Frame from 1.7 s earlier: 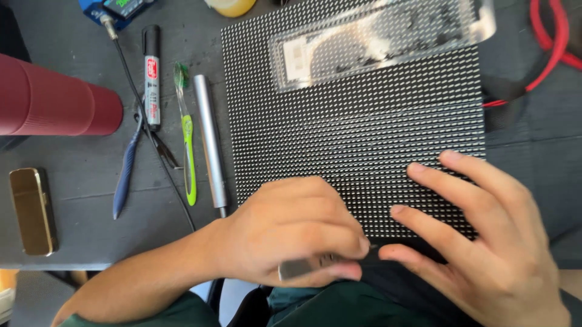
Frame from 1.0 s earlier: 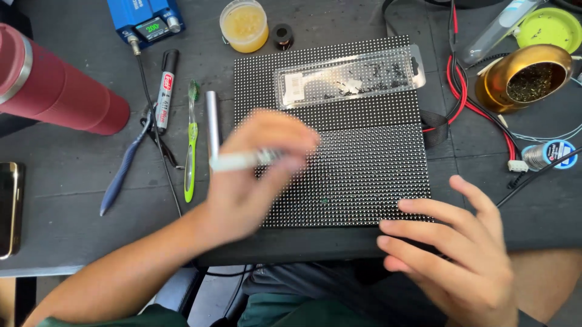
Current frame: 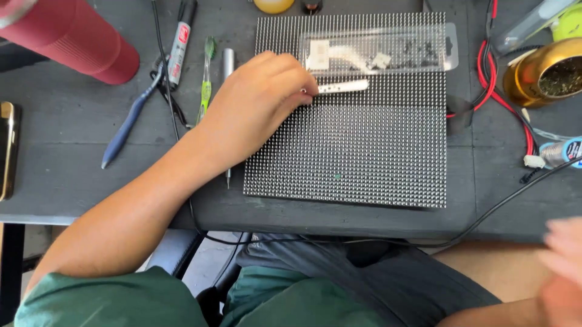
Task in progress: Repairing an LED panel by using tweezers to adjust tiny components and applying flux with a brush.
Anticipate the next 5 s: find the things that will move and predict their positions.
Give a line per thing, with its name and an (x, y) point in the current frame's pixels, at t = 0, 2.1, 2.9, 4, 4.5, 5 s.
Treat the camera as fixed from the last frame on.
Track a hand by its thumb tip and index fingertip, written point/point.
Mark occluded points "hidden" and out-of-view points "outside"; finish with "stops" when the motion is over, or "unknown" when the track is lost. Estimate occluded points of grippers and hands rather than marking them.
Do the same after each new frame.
green toothbrush: (206, 91) (198, 71) (290, 137) (294, 149) (293, 151) (291, 146)
left hand: (309, 98)/(310, 95) (209, 36)/(205, 36) (311, 126)/(278, 141) (316, 125)/(285, 148) (323, 130)/(285, 146) (317, 122)/(275, 148)
right hand: (546, 301)/(541, 256) (439, 238)/(451, 206) (397, 207)/(409, 189) (392, 201)/(406, 185) (527, 264)/(572, 226) outside

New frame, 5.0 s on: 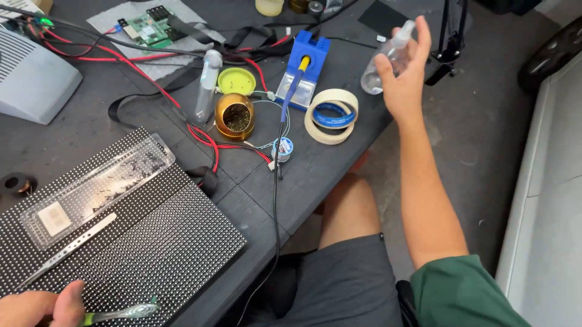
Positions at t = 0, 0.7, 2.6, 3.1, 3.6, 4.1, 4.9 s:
green toothbrush: (82, 319) (64, 317) (50, 325) (50, 315) (51, 311) (64, 308) (22, 310)
clear spray bottle: (386, 62) (386, 84) (414, 79) hidden hidden hidden hidden
left hand: (81, 283)/outside (63, 285)/outside (72, 287)/outside (47, 286)/(35, 321) (56, 279)/(43, 313) (58, 281)/(57, 296) (44, 286)/(42, 299)
right hand: (379, 56)/(419, 22) (371, 80)/(410, 42) (423, 70)/(424, 61) (342, 170)/(339, 150) (177, 282)/(151, 276) (176, 275)/(152, 271) (170, 281)/(153, 273)

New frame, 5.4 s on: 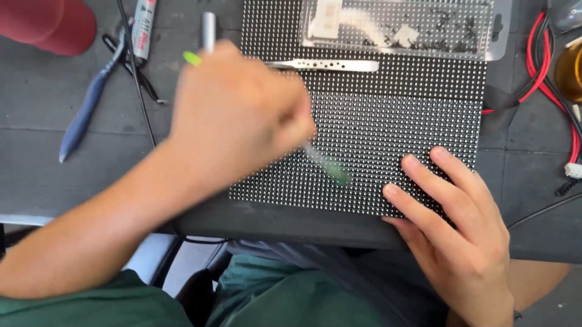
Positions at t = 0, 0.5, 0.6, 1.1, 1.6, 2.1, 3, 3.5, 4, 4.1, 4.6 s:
green toothbrush: (271, 121) (279, 135) (275, 124) (264, 120) (262, 118) (276, 134) (259, 126) (242, 117) (266, 99) (272, 100) (285, 91)
left hand: (304, 113)/(288, 127) (302, 111)/(283, 128) (297, 98)/(277, 115) (295, 111)/(277, 127) (297, 113)/(281, 125) (298, 114)/(279, 131) (290, 120)/(271, 135) (277, 84)/(237, 113) (305, 114)/(261, 98) (302, 116)/(269, 99) (293, 103)/(288, 89)
right hand: (396, 213)/(391, 189) (395, 212)/(390, 189) (397, 213)/(391, 190) (389, 213)/(385, 189) (386, 213)/(382, 188) (389, 217)/(387, 192) (381, 217)/(379, 191) unknown

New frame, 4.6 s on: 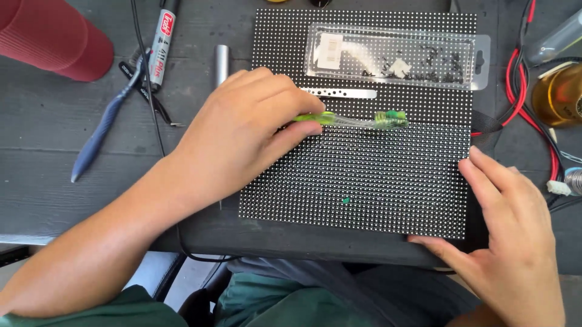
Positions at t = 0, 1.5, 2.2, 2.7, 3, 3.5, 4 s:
silver metal tweezers: (327, 93) (327, 93) (327, 93) (327, 93) (330, 93) (308, 110) (277, 117)
green toothbrush: (314, 118) (271, 77) (235, 58) (231, 71) stops
left hand: (320, 128)/(315, 116) (277, 78)/(267, 74) (240, 65)/(225, 59) (318, 117)/(320, 109) (311, 108)/(322, 101) (334, 132)/(341, 115) (331, 150)/(331, 133)
right hand: (414, 236)/(467, 161) (423, 238)/(477, 164) (422, 239)/(476, 167) (420, 238)/(472, 166) (420, 236)/(471, 166) (426, 242)/(479, 166) (470, 274)/(540, 182)

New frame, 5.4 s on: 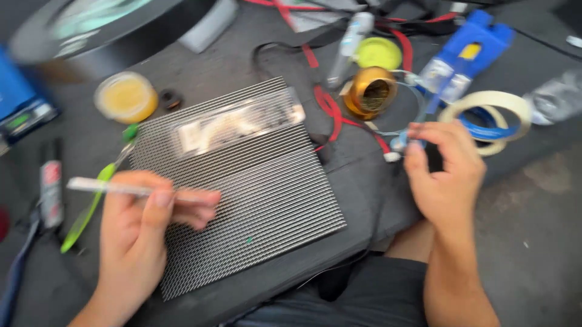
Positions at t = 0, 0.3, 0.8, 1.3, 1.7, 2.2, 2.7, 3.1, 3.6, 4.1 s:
silver metal tweezers: (136, 191) (25, 183) (102, 107) (85, 99) (249, 229) (225, 257) (245, 232) (249, 222) (247, 218) (246, 218)
small tub of yellow flux: (127, 97) (127, 97) (127, 95) (116, 89) (271, 185) (312, 206) (309, 211) (307, 210) (304, 210) (301, 211)
left hand: (159, 191)/(162, 190) (63, 176)/(88, 168) (149, 114)/(93, 84) (125, 110)/(70, 83) (289, 245)/(261, 185) (247, 246)/(252, 220) (256, 235)/(260, 221) (258, 220)/(251, 214) (255, 212)/(249, 212) (255, 212)/(248, 212)
right hand: (416, 140)/(414, 139) (415, 143)/(415, 142) (440, 156)/(457, 138) (489, 207)/(492, 188) (313, 292)/(340, 207) (295, 249)/(321, 187) (285, 247)/(310, 187) stops

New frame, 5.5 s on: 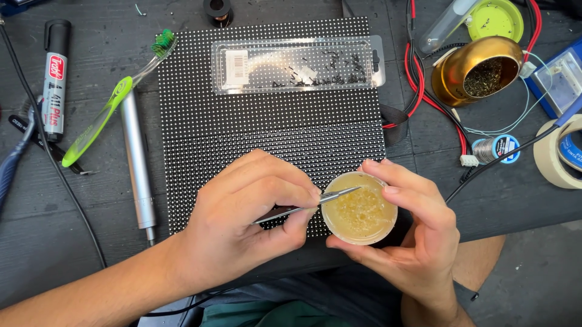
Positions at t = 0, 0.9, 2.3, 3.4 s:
silver metal tweezers: (306, 204) (196, 185) (183, 209) (163, 179)
small tub of yellow flux: (359, 208) (342, 213) (283, 184) (283, 184)
left hand: (315, 203)/(310, 204) (212, 188)/(196, 183) (191, 213)/(180, 214) (176, 183)/(158, 176)
right hand: (332, 246)/(391, 194) (324, 244)/(388, 190) outside/(267, 302) (350, 316)/(353, 280)

